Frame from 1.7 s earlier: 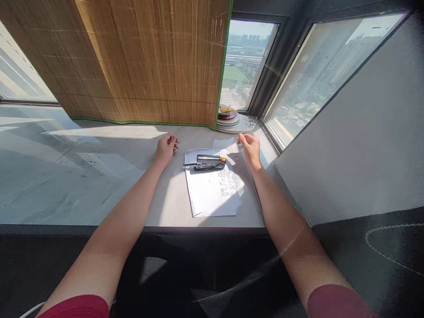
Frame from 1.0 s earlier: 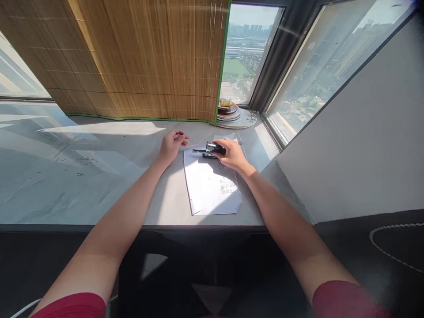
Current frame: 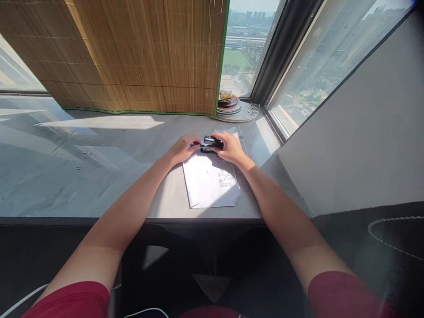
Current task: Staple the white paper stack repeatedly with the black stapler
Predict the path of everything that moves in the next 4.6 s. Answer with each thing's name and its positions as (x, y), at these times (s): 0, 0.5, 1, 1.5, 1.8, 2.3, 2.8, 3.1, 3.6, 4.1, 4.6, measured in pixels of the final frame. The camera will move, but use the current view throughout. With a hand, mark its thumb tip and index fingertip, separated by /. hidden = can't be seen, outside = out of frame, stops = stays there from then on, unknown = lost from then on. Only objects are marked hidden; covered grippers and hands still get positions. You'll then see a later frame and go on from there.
black stapler: (212, 144) (213, 144) (210, 151) (202, 152) (214, 155) (237, 161) (174, 157) (192, 158) (204, 156) (223, 152) (269, 168)
white paper stack: (211, 177) (211, 177) (211, 177) (211, 177) (219, 180) (239, 184) (178, 180) (196, 181) (209, 174) stops
left hand: (200, 146)/(201, 146) (198, 147)/(198, 146) (202, 155)/(202, 146) (190, 131)/(191, 137) (187, 127)/(187, 135) (164, 114)/(169, 128) (129, 113)/(137, 131) (155, 111)/(162, 126) (192, 142)/(194, 144) (195, 141)/(190, 143) (230, 179)/(236, 176)
right hand: (213, 148)/(208, 139) (213, 148)/(209, 140) (208, 155)/(202, 146) (200, 157)/(195, 147) (213, 160)/(209, 150) (232, 143)/(231, 139) (171, 142)/(173, 132) (192, 144)/(194, 131) (203, 133)/(200, 129) (223, 153)/(220, 144) (276, 170)/(272, 161)

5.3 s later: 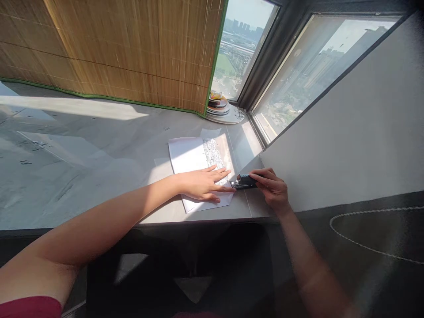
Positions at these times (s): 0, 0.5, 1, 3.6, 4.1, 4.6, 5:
left hand: (220, 203)/(235, 193) (221, 204)/(237, 195) (221, 204)/(236, 195) (217, 182)/(219, 184) (215, 181)/(217, 183) (198, 140)/(203, 153) (162, 126)/(166, 127)
right hand: (256, 181)/(248, 175) (249, 183)/(239, 175) (251, 183)/(237, 176) unknown

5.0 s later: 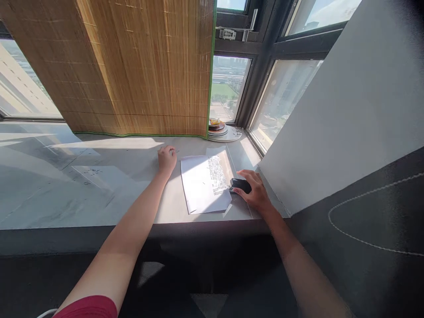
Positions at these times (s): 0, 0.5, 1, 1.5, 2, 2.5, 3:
left hand: (175, 149)/(177, 150) (175, 156)/(178, 154) (176, 158)/(179, 158) (179, 155)/(181, 153) (183, 156)/(188, 154) (202, 170)/(205, 164) (202, 170)/(205, 164)

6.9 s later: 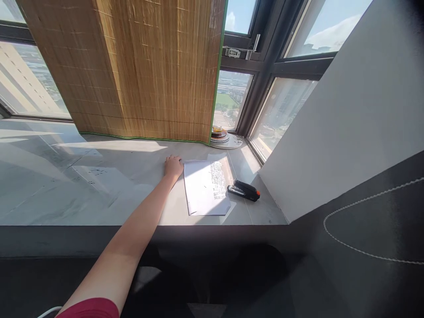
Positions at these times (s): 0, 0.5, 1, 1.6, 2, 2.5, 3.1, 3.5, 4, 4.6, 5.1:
black stapler: (244, 191) (244, 191) (227, 176) (211, 175) (210, 175) (209, 174) (209, 176) (205, 187) (204, 186) (205, 174) (200, 180)
left hand: (178, 162)/(182, 160) (178, 163)/(181, 157) (177, 161)/(179, 155) (177, 162)/(181, 162) (176, 162)/(180, 160) (175, 163)/(179, 160) (190, 168)/(194, 165) (192, 170)/(194, 169) (180, 163)/(183, 162) (179, 166)/(189, 167) (185, 173)/(188, 167)

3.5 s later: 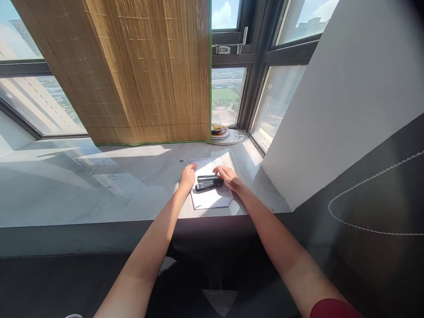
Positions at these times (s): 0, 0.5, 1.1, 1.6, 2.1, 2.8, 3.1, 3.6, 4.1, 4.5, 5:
black stapler: (209, 183) (207, 182) (208, 171) (204, 176) (215, 173) (210, 179) (211, 181) stops
left hand: (196, 168)/(198, 167) (184, 163)/(187, 161) (183, 166)/(192, 165) (190, 172)/(192, 166) (191, 169)/(190, 166) (206, 182)/(202, 178) (207, 184)/(203, 181) (194, 171)/(193, 182) (180, 166)/(177, 184) (176, 166)/(176, 184) (183, 161)/(182, 161)
right hand: (217, 170)/(214, 176) (212, 179)/(211, 177) (214, 174)/(205, 172) (208, 180)/(201, 180) (216, 178)/(216, 173) (205, 187)/(201, 180) (209, 187)/(202, 184) (211, 183)/(207, 183) (239, 168)/(235, 168) (238, 160)/(235, 158) (239, 161)/(236, 158)

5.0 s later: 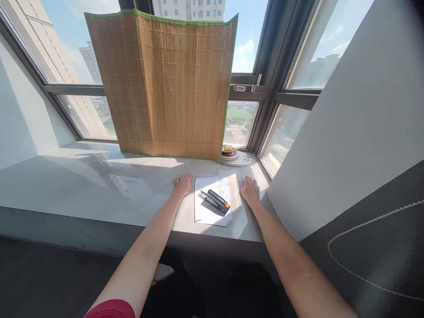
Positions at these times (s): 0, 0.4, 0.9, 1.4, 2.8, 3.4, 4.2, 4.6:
black stapler: (217, 201) (217, 201) (217, 201) (214, 202) (217, 204) (223, 201) (245, 211) (244, 210)
left hand: (193, 177)/(193, 177) (194, 191)/(194, 192) (192, 192)/(195, 187) (200, 198)/(202, 197) (203, 205)/(204, 192) (201, 199)/(201, 197) (229, 227)/(233, 218) (229, 228)/(236, 221)
right hand: (246, 185)/(244, 181) (247, 185)/(244, 180) (227, 190)/(223, 188) (213, 204)/(212, 197) (215, 206)/(214, 199) (224, 203)/(224, 196) (244, 212)/(240, 206) (245, 209)/(239, 203)

